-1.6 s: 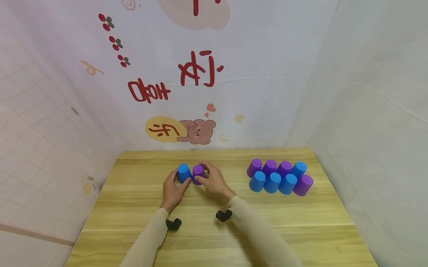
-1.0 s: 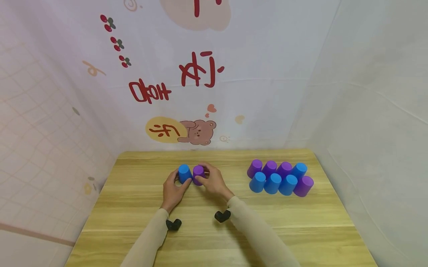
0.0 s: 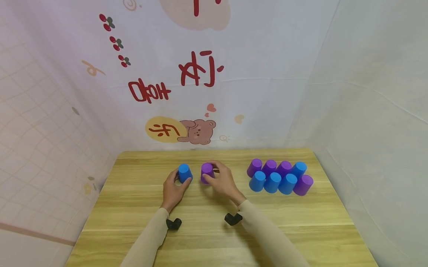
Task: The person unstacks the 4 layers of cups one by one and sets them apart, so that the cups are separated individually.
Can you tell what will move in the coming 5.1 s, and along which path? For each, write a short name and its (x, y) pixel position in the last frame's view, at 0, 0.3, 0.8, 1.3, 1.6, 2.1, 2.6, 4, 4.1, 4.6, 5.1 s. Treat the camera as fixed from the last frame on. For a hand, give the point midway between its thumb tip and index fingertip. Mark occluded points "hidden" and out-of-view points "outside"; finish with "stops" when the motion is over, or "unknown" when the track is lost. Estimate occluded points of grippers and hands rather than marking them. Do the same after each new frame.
purple plastic cup: (207, 173) (212, 172) (220, 174) (231, 175) (238, 175) (253, 177) (272, 179) (315, 188) (317, 190) (315, 197) (311, 201)
right hand: (204, 170) (209, 170) (218, 171) (229, 172) (238, 173) (254, 175) (274, 176) (321, 186) (322, 188) (319, 195) (316, 198)

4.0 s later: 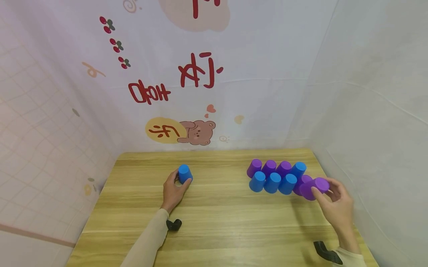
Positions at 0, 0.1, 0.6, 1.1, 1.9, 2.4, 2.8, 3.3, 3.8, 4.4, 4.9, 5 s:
purple plastic cup: (315, 188) (316, 190) (315, 197) (311, 201) stops
blue plastic cup: (185, 174) (185, 174) (185, 174) (185, 174) (185, 174) (184, 174) (189, 174) (211, 174) (237, 180) (267, 193) (284, 198) (285, 198)
left hand: (185, 176) (185, 176) (184, 176) (184, 176) (185, 176) (184, 176) (189, 174) (212, 175) (238, 181) (269, 195) (287, 200) (288, 199)
right hand: (320, 186) (321, 188) (319, 196) (316, 199) stops

